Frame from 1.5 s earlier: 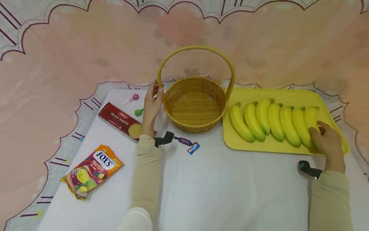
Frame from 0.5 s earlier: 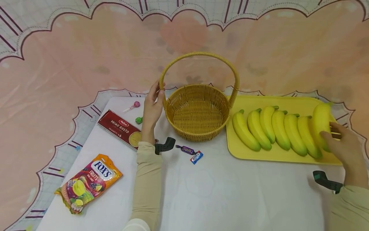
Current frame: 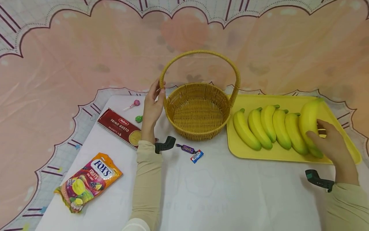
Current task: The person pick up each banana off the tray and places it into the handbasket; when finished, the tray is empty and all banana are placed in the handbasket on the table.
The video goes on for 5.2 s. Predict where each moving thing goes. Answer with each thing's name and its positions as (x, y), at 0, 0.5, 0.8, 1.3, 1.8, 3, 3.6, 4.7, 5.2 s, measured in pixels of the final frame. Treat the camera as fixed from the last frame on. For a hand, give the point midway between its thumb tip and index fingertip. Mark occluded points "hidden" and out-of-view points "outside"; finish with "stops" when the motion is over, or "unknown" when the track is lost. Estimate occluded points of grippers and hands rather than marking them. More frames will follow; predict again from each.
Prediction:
yellow banana with green tips: (308, 124) (293, 124) (283, 123) (266, 123) (248, 122) (192, 109) (180, 115) stops
right hand: (309, 125) (292, 125) (283, 126) (265, 127) (249, 129) (190, 108) (177, 116) (180, 115) (201, 112)

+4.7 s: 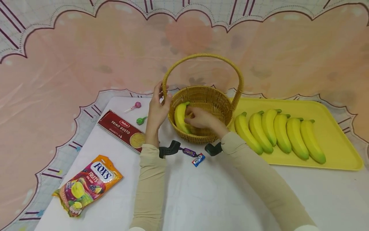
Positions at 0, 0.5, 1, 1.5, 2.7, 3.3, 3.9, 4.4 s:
yellow banana with green tips: (310, 141) (310, 141) (310, 141) hidden (309, 135) (299, 129) (274, 124) (257, 124)
right hand: (182, 117) (204, 114) (243, 114) (287, 117) (308, 131) (297, 122) (272, 121) (254, 125)

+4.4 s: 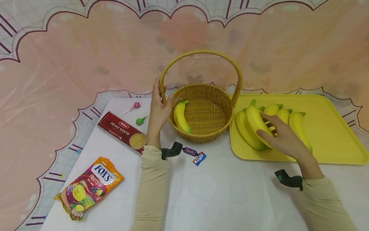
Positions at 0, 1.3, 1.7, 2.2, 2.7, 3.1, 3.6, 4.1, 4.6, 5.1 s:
yellow banana with green tips: (256, 123) (220, 111) (208, 106) (197, 109) (192, 118) stops
right hand: (255, 122) (216, 101) (203, 94) (191, 97) (188, 106) (187, 104) (195, 99) (208, 104) (232, 112) (256, 115)

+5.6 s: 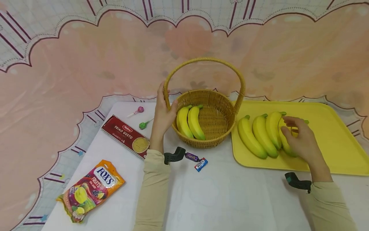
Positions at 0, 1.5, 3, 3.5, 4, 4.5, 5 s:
yellow banana with green tips: hidden (295, 132) (256, 134) (239, 133) (219, 118) (208, 112) (206, 120)
right hand: (279, 123) (294, 125) (255, 130) (237, 127) (214, 113) (203, 105) (201, 118)

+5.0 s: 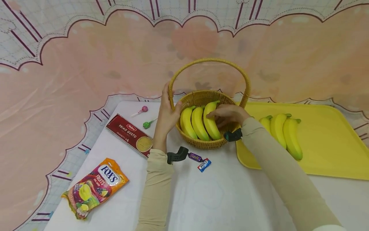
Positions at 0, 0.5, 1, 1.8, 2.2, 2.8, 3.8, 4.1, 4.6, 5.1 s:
yellow banana with green tips: (291, 138) (291, 138) (291, 138) (291, 138) (291, 138) (291, 138) (288, 131) (280, 131) (267, 131) (248, 133)
right hand: (205, 118) (206, 119) (210, 111) (245, 118) (268, 122) (289, 131) (283, 127) (276, 127) (264, 128) (246, 129)

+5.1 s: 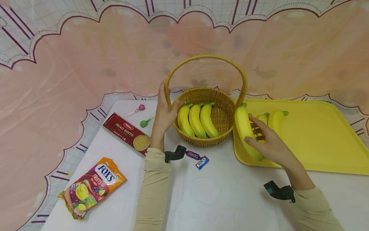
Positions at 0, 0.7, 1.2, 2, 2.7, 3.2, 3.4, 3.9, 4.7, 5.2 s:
yellow banana with green tips: (244, 131) (221, 115) (198, 110) (182, 117) stops
yellow banana with green tips: (275, 123) (275, 123) (275, 123) (275, 123) (275, 123) (275, 123) (275, 123) (275, 123) (275, 123) (281, 129)
right hand: (243, 127) (218, 114) (193, 105) (178, 115) (196, 106) (214, 114) (223, 117) (256, 119) (273, 128) (274, 132)

